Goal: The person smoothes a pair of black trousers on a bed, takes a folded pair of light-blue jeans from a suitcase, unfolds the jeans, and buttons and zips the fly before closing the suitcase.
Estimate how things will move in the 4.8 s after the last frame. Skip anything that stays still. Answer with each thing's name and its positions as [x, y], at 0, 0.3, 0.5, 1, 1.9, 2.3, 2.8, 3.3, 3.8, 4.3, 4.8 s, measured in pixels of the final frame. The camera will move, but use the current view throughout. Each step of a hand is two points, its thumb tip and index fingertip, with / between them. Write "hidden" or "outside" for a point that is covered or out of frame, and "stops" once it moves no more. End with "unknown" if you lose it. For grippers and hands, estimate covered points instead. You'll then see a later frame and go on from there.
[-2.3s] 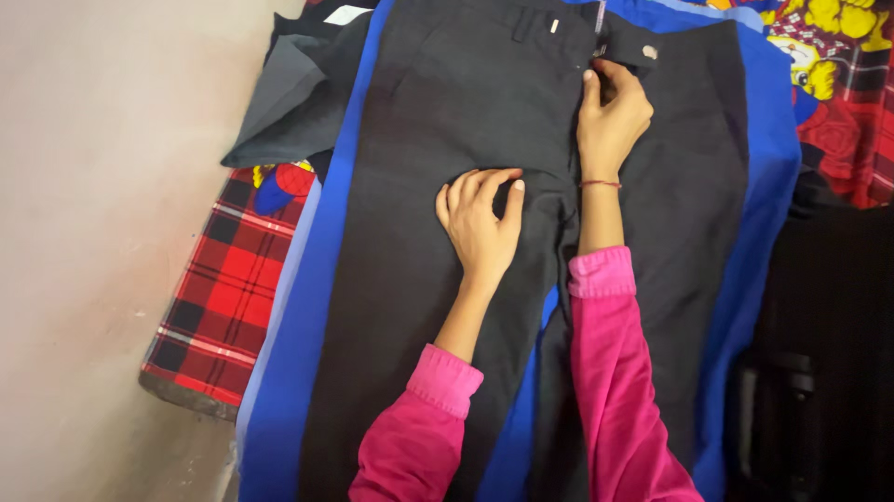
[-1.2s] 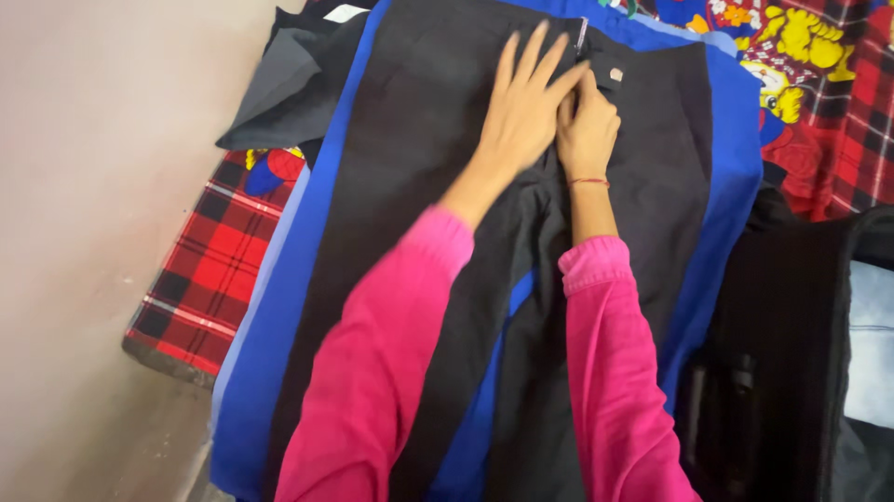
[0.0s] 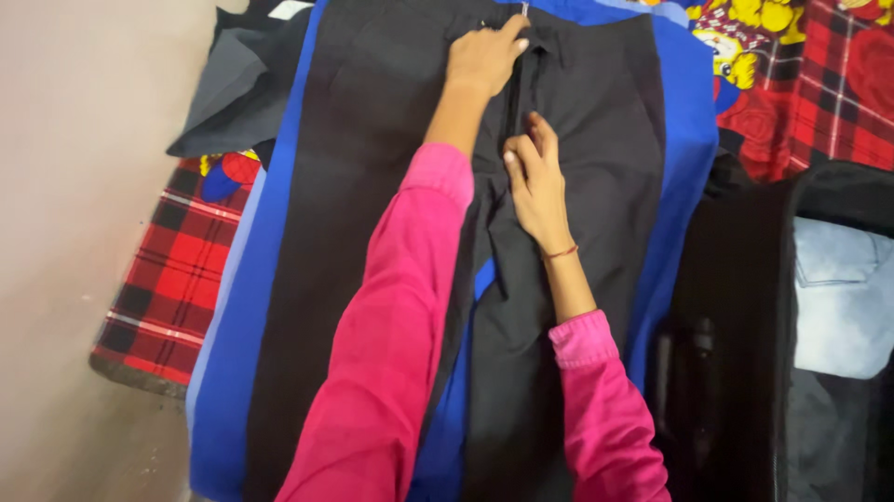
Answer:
black trousers: [489, 230] [492, 232] [492, 237] [516, 215] [517, 218] [514, 221] [517, 226] [527, 239] stops
left hand: [521, 41]/[520, 24] [428, 42]/[407, 11] [383, 50]/[340, 30] [365, 13]/outside [467, 125]/[447, 70] [468, 124]/[448, 70] [469, 123]/[443, 68] [442, 150]/[412, 105] [399, 283]/[376, 245] [393, 381]/[372, 346] outside/[383, 467]
right hand: [509, 152]/[506, 147] [588, 133]/[599, 132] [618, 118]/[652, 103] [702, 109]/[709, 118] [572, 111]/[563, 74] [544, 111]/[527, 83] [591, 114]/[632, 87] [577, 200]/[611, 171] [564, 365]/[593, 337] [540, 485]/[566, 457] outside

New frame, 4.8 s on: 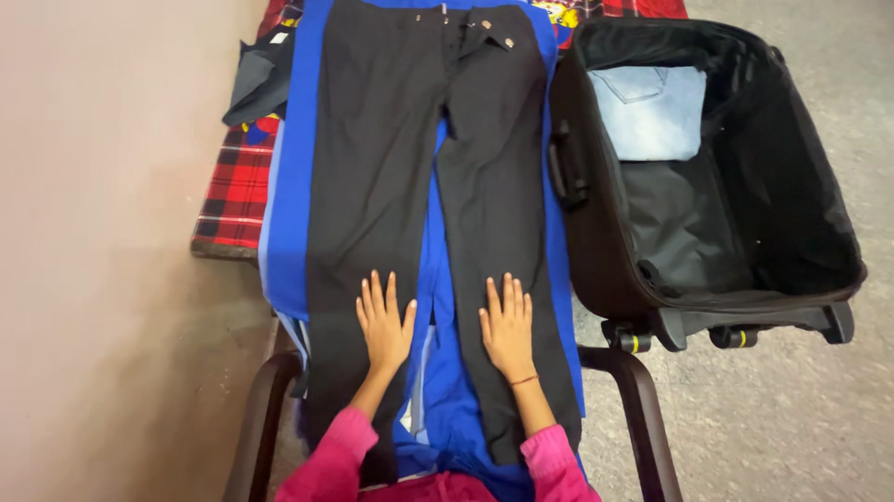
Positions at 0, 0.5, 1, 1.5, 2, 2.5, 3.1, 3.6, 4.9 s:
light-blue jeans: [651, 113] [651, 113] [651, 113] [651, 113] [651, 113] [669, 130] [672, 136] [711, 194] [397, 113]
left hand: [414, 301]/[390, 274] [486, 327]/[453, 291] [480, 264]/[475, 237] [479, 271]/[474, 246] [480, 278]/[474, 254] [478, 277]/[473, 254] [480, 277]/[475, 255] [482, 277]/[477, 254] [490, 276]/[483, 253]
right hand: [482, 310]/[492, 279] [480, 358]/[484, 327] [476, 350]/[488, 359] [709, 76]/[710, 61] [621, 122]/[610, 89] [621, 141]/[618, 91] [636, 154]/[631, 135] [720, 199]/[730, 178] [409, 118]/[392, 91]

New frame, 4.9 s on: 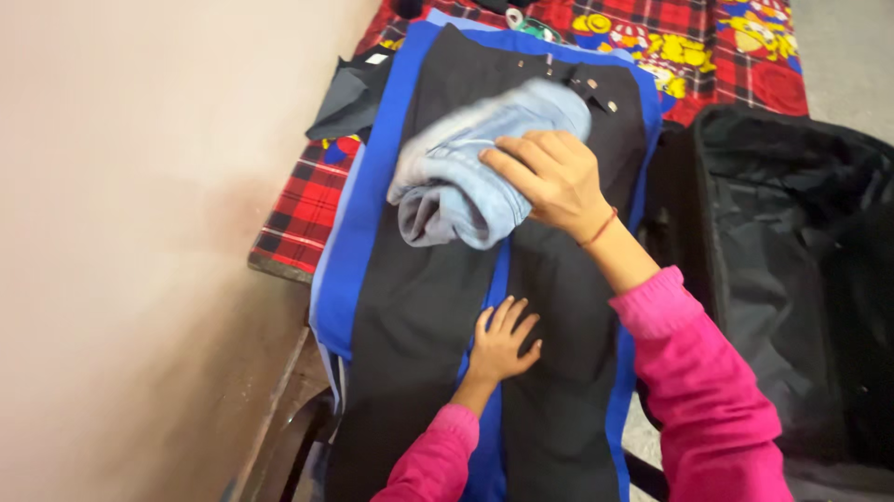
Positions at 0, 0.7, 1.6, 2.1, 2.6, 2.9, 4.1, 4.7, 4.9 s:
light-blue jeans: [482, 165] [466, 179] [468, 183] [493, 165] [487, 157] [491, 158] [455, 167] [444, 176] [444, 183]
left hand: [538, 341]/[535, 315] [541, 338]/[537, 314] [480, 411]/[489, 378] [472, 408]/[489, 370] [479, 405]/[494, 367] [479, 403]/[496, 366] [484, 401]/[502, 363] [482, 402]/[501, 364] [479, 395]/[494, 367]
right hand: [501, 183]/[490, 152] [561, 196]/[587, 161] [484, 245]/[482, 218] [554, 183]/[550, 170] [459, 218]/[465, 164] [471, 207]/[465, 156] [442, 204]/[450, 172] [436, 239]/[447, 195] [449, 258]/[460, 222]

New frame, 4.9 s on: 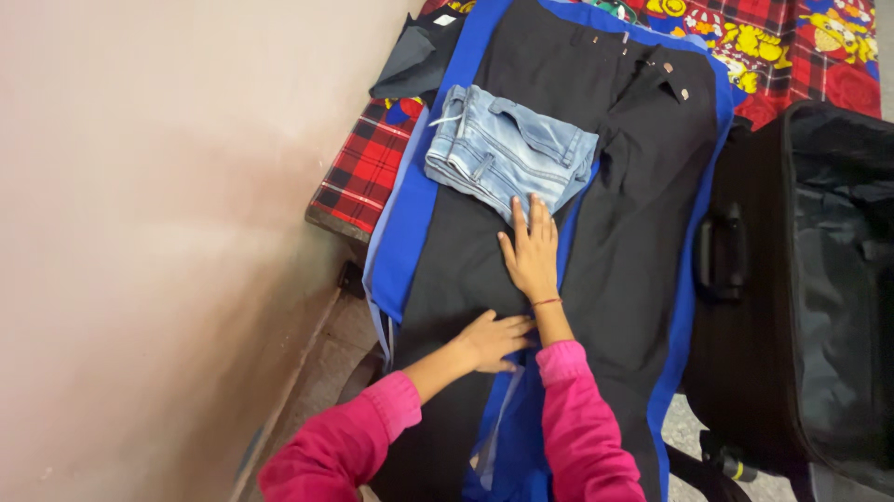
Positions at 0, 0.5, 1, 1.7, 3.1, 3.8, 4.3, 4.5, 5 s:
light-blue jeans: [511, 153] [511, 153] [507, 154] [510, 137] [567, 51] [568, 66] [583, 33] [564, 65] [568, 61]
left hand: [514, 370]/[530, 344] [481, 255]/[477, 213] [477, 233]/[464, 189] [479, 227]/[468, 186] [475, 234]/[462, 213] stops
right hand: [500, 232]/[518, 196] [519, 232]/[542, 207] [543, 235]/[550, 207] [591, 99]/[584, 117] [623, 5]/outside [475, 124]/[497, 55] [533, 20]/outside [504, 107]/[490, 75] [525, 80]/[533, 38]

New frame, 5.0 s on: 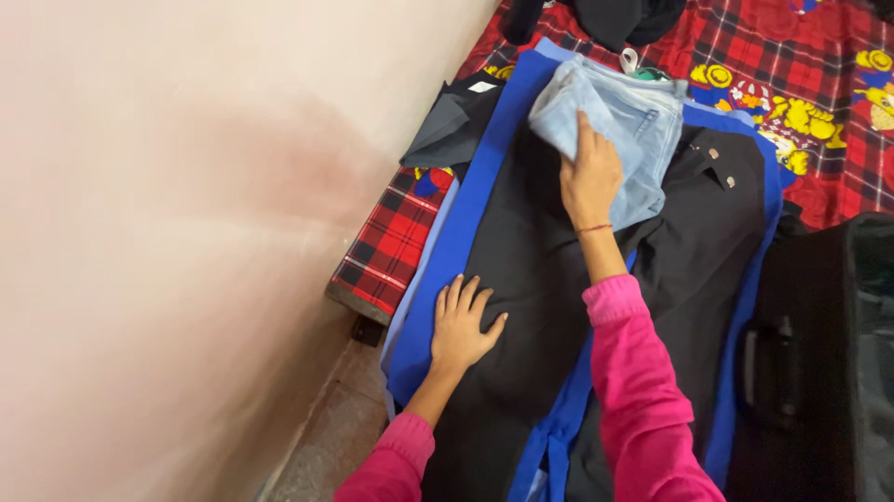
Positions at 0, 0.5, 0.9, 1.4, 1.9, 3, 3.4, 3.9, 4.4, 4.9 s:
light-blue jeans: [615, 142] [591, 169] [585, 161] [581, 171] [565, 207] [560, 218] [555, 202] [533, 243] [516, 253] [534, 263]
left hand: [503, 315]/[489, 289] [505, 317]/[492, 290] [504, 313]/[489, 286] [504, 308]/[490, 282] [488, 335]/[473, 297] [462, 288]/[437, 259] [457, 289]/[441, 258] [404, 260]/[437, 260] [431, 342]/[391, 296] [466, 364]/[424, 330]
right hand: [566, 158]/[579, 118] [518, 225]/[529, 198] [556, 204]/[587, 174] [550, 267]/[559, 246] [512, 333]/[516, 315] [555, 319]/[572, 297] [518, 285]/[550, 251] [482, 394]/[473, 366] [500, 382]/[506, 379] [512, 408]/[545, 374]

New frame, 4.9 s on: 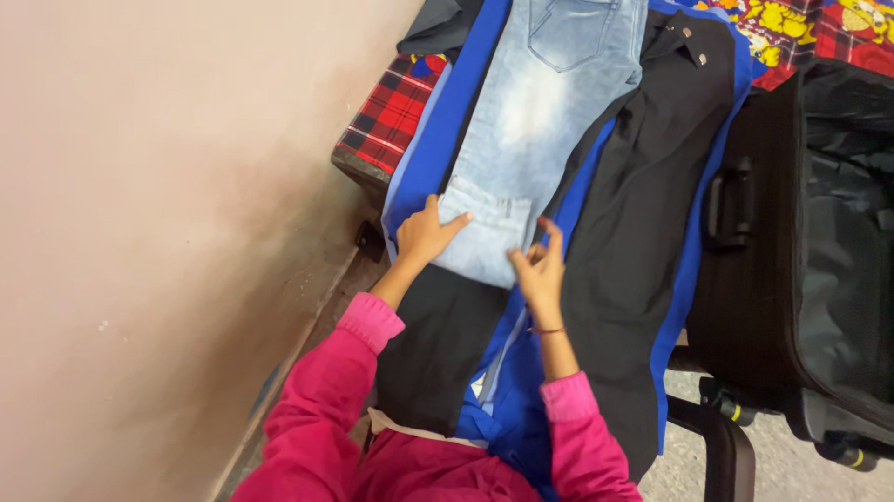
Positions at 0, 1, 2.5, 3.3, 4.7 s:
light-blue jeans: [528, 125] [518, 135] [503, 175] [508, 166] [535, 137]
left hand: [470, 219]/[433, 199] [449, 257]/[435, 201] [417, 327]/[419, 330] [424, 305]/[432, 296] [483, 365]/[495, 373]
right hand: [511, 252]/[539, 222] [491, 286]/[512, 262] [471, 358]/[462, 343] [485, 354]/[473, 342] [509, 116]/[516, 81]

